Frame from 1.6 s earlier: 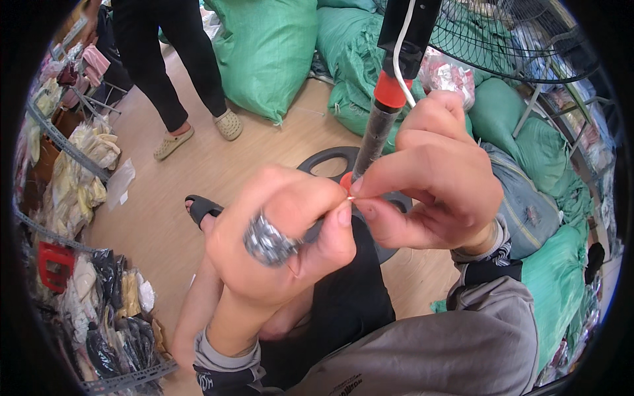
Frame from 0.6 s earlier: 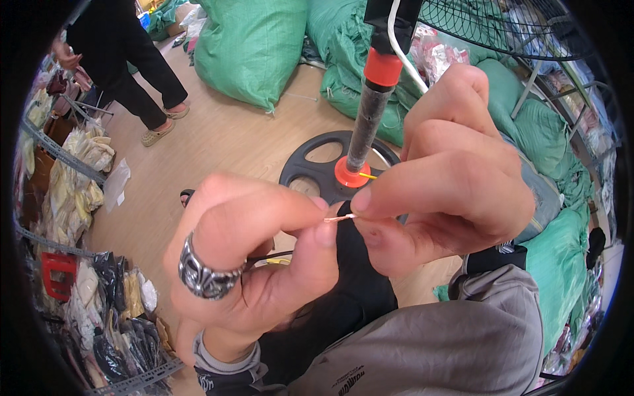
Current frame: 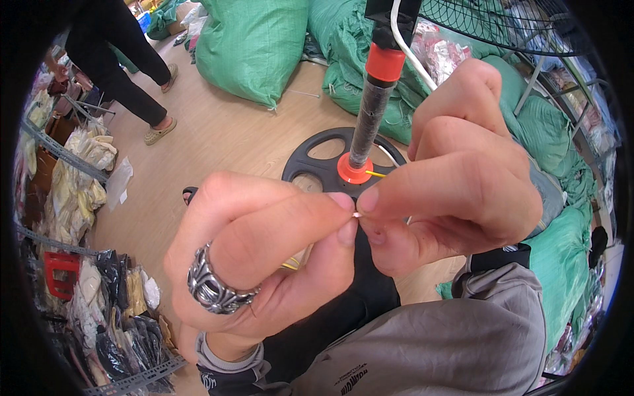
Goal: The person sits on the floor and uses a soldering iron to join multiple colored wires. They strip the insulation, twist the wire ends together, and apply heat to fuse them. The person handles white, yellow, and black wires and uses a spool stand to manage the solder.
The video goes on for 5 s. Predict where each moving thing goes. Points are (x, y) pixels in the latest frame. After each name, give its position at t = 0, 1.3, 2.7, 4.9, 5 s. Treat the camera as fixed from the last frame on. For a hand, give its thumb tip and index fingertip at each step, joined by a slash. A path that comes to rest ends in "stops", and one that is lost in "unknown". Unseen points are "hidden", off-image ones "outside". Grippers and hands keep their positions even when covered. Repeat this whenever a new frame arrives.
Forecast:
white cable with colored wire ends: (424, 75) (404, 107) (398, 64) (371, 79) (374, 75)
left hand: (330, 217)/(325, 205) (308, 192)/(304, 206) (310, 231)/(302, 221) (312, 238)/(200, 79) (314, 243)/(188, 83)
right hand: (344, 234)/(377, 181) (340, 199)/(349, 194) (360, 217)/(369, 201) (383, 311)/(378, 266) (379, 303)/(374, 261)

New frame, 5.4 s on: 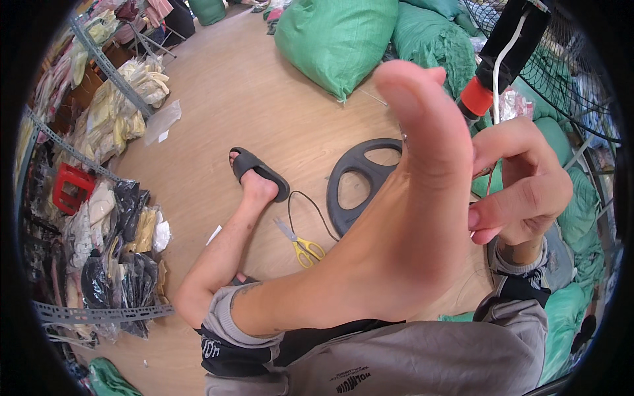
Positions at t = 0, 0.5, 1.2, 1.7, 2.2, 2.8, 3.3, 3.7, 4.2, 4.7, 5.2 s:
white cable with colored wire ends: (495, 111) (494, 92) (496, 89) (501, 98) (514, 105) (519, 107) (523, 110) (524, 113) (531, 131) (519, 111) (522, 118)
left hand: (463, 118)/(438, 80) (397, 51)/(495, 137) (450, 64)/(444, 73) (487, 209)/(479, 142) (475, 210)/(478, 181) (485, 215)/(486, 184) (493, 222)/(484, 185) (498, 230)/(493, 189) (477, 224)/(476, 203) (454, 201)/(490, 182) (445, 222)/(450, 200)
right hand: (473, 261)/(472, 225) (459, 238)/(461, 208) (473, 196)/(475, 184) (501, 197)/(496, 182) (505, 220)/(500, 188) (504, 213)/(499, 183) (498, 211)/(498, 186) (500, 205)/(500, 190) (487, 197)/(503, 196) (483, 195)/(491, 180) (474, 184)/(486, 190)

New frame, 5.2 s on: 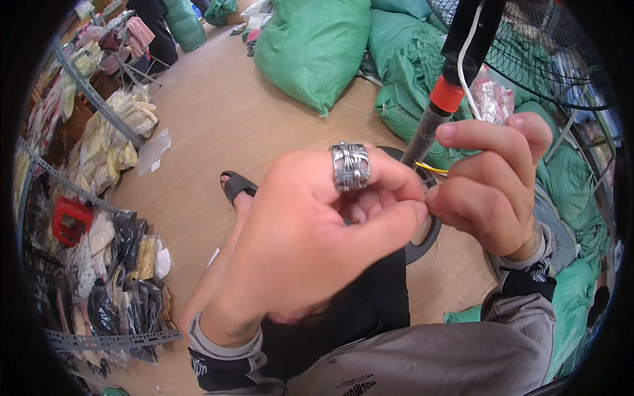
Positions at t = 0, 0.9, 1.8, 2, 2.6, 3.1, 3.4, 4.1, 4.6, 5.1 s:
white cable with colored wire ends: (474, 109) (477, 117) (460, 99) (461, 98) (467, 109) (463, 106) (462, 89) (464, 137) (451, 95) (443, 74)
left hand: (409, 221)/(411, 200) (414, 236)/(415, 225) (400, 206)/(410, 197) (404, 207)/(418, 196) (390, 192)/(398, 185) (391, 197)/(394, 190) (391, 194)/(400, 186) (401, 223)/(400, 226) (388, 182)/(382, 168) (385, 164)/(387, 159)
right hand: (434, 182)/(444, 185) (432, 222)/(447, 211) (433, 186)/(442, 185) (435, 186)/(444, 183) (419, 183)/(427, 174) (419, 184)/(418, 177) (411, 194)/(422, 187) (426, 209)/(423, 206) (414, 169)/(417, 163) (413, 147)/(419, 142)

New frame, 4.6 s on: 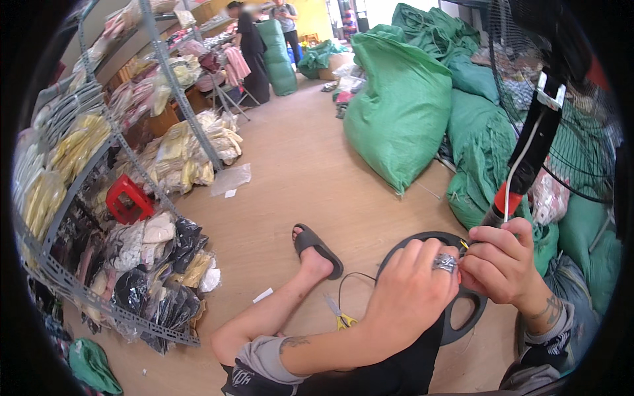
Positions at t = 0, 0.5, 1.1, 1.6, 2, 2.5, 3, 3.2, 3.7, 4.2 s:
white cable with colored wire ends: (506, 208) (503, 192) (488, 220) (502, 260) (524, 228) (523, 202) (507, 216) (515, 211) (508, 213) (510, 216)
black power cord: (357, 274) (357, 274) (398, 303) (414, 301) (407, 308) (443, 245) (444, 259) (466, 257) (469, 264) (464, 270)
left hand: (446, 272)/(445, 261) (447, 258)/(450, 254) (431, 319)/(434, 306) (403, 307)/(408, 303) (409, 328)/(424, 313) (463, 231)/(466, 222) (456, 271)/(464, 247) (464, 265)/(479, 244) (457, 276)/(462, 261) (448, 276)/(458, 264)
right hand: (468, 264)/(471, 261) (471, 247)/(476, 246) (500, 245)/(493, 227) (529, 239)/(530, 217) (545, 234)/(539, 217) (491, 282)/(510, 218) (459, 263)/(462, 254) (473, 261)/(472, 250) (485, 261)/(489, 252) (506, 260)/(510, 243)

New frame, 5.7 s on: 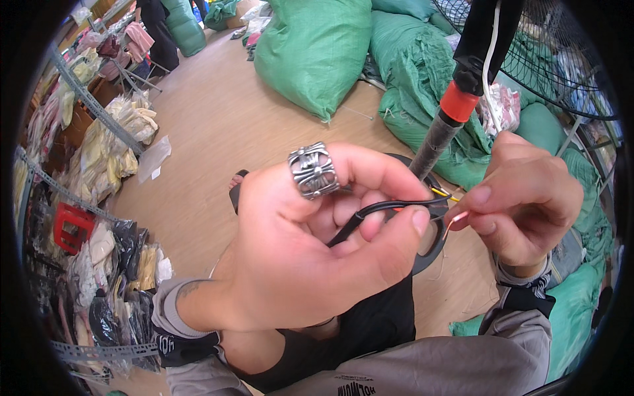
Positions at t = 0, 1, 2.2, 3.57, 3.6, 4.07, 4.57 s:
white cable with colored wire ends: (494, 119) (481, 120) (498, 128) (489, 105) (491, 104) (498, 126) (490, 121)
black power cord: (367, 211) (367, 224) (361, 224) (359, 218) (350, 212) (357, 212) (346, 201)
left hand: (418, 216)/(407, 191) (414, 237)/(409, 203) (400, 238)/(384, 217) (384, 237)/(389, 177) (390, 244)/(386, 177) (411, 225)/(390, 188) (389, 188)/(387, 176)
right hand: (465, 225)/(472, 198) (478, 211)/(472, 184) (417, 237)/(438, 215) (429, 224)/(436, 215) (428, 221)/(437, 213) (425, 219)/(439, 203) (424, 201)/(435, 189)

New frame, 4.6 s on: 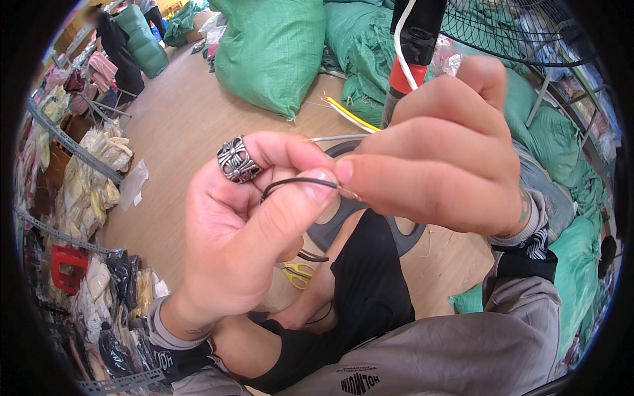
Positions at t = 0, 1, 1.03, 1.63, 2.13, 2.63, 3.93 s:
white cable with colored wire ends: (410, 79) (397, 71) (397, 69) (398, 43) (422, 96) (421, 94) (411, 55)
black power cord: (273, 187) (269, 203) (269, 206) (274, 199) (272, 208) (325, 303) (331, 291)
left hand: (310, 167)/(314, 157) (310, 183)/(314, 184) (312, 185)/(312, 180) (311, 204)/(305, 166) (344, 233)/(307, 217) (320, 266)/(347, 237) (342, 249)/(337, 233)
right hand: (359, 175)/(355, 159) (361, 180)/(357, 183) (360, 184)/(357, 184) (369, 174)/(373, 180) (359, 228)/(369, 214) (368, 234)/(375, 217) (375, 231)/(382, 213)

